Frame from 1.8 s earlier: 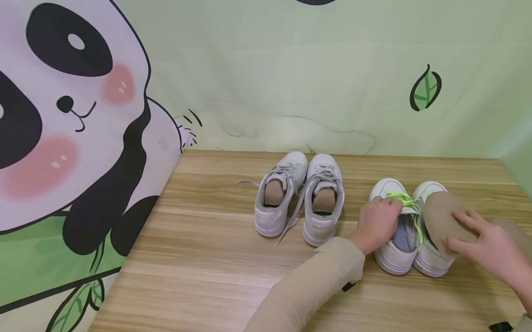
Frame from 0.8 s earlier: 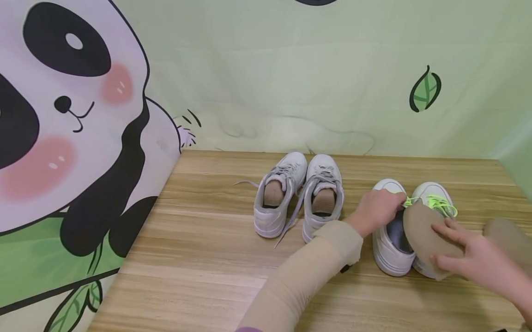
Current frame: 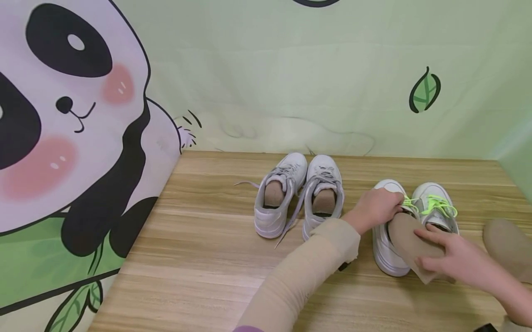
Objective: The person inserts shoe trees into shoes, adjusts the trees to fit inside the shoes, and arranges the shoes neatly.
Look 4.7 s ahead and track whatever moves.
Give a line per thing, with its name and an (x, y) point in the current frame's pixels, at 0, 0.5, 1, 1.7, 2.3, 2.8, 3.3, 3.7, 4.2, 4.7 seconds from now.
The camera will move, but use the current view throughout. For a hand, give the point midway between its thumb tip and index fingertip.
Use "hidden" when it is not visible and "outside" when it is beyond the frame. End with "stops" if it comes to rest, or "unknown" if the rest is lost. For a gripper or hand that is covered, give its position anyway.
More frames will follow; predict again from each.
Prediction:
tan foam shoe tree: (412, 243) (409, 242) (407, 242) (403, 238) (399, 234) (396, 233) (395, 232) (402, 230) (400, 230) (395, 228)
right hand: (399, 237) (395, 236) (394, 234) (391, 232) (388, 226) (386, 225) (382, 222) (389, 218) (390, 219) (384, 215)

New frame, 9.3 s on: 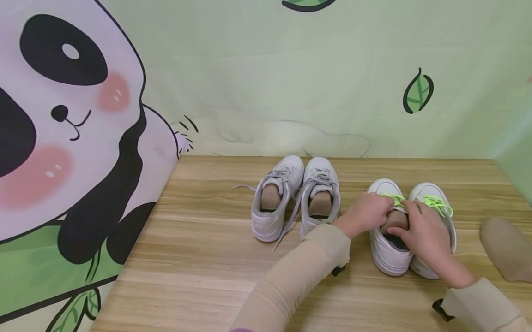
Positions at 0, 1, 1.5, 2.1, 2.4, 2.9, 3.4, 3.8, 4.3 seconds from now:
left hand: (372, 209) (371, 209) (379, 209) (383, 209) stops
right hand: (383, 212) (384, 214) (384, 214) (385, 213) (387, 210) (413, 204) (439, 209) (451, 211) (472, 215)

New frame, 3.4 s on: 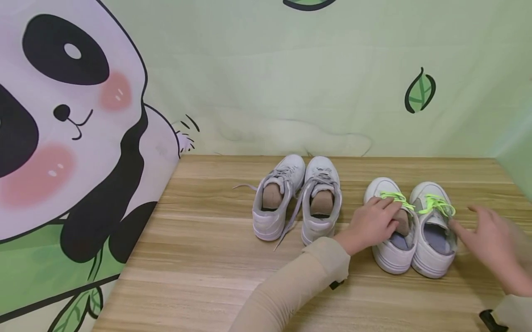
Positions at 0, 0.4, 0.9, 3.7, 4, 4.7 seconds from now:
tan foam shoe tree: (520, 240) (520, 240) (520, 240) (510, 241) stops
left hand: (385, 209) (386, 209) (386, 208) (418, 217) (419, 219) (418, 215)
right hand: (440, 209) (453, 210) (474, 214) (491, 235) stops

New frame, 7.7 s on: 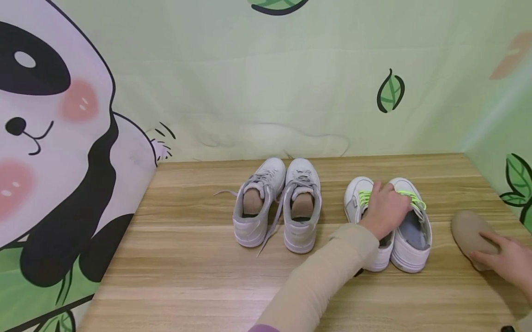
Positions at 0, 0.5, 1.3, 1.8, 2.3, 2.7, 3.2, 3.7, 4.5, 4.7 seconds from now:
tan foam shoe tree: (473, 236) (469, 233) (461, 228) (456, 228) (449, 231) (447, 237) (435, 242) (426, 243) (421, 239) (420, 238)
right hand: (457, 232) (454, 229) (446, 226) (442, 226) (438, 229) (434, 233) (423, 239) (413, 237) (407, 233) (406, 232)

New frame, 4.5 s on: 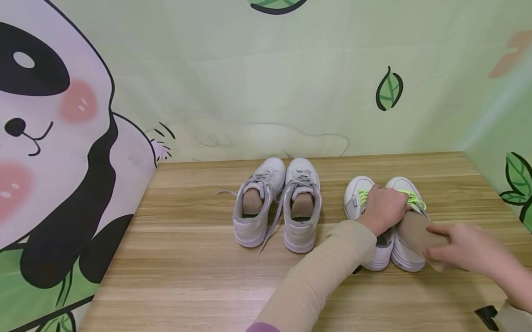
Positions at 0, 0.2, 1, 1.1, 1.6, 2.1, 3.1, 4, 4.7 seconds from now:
tan foam shoe tree: (421, 238) (420, 237) (422, 234) (422, 234) (418, 233) (415, 232) (415, 229) stops
right hand: (407, 232) (406, 231) (410, 232) (411, 232) (405, 229) (401, 227) (395, 218) (403, 218) (402, 215)

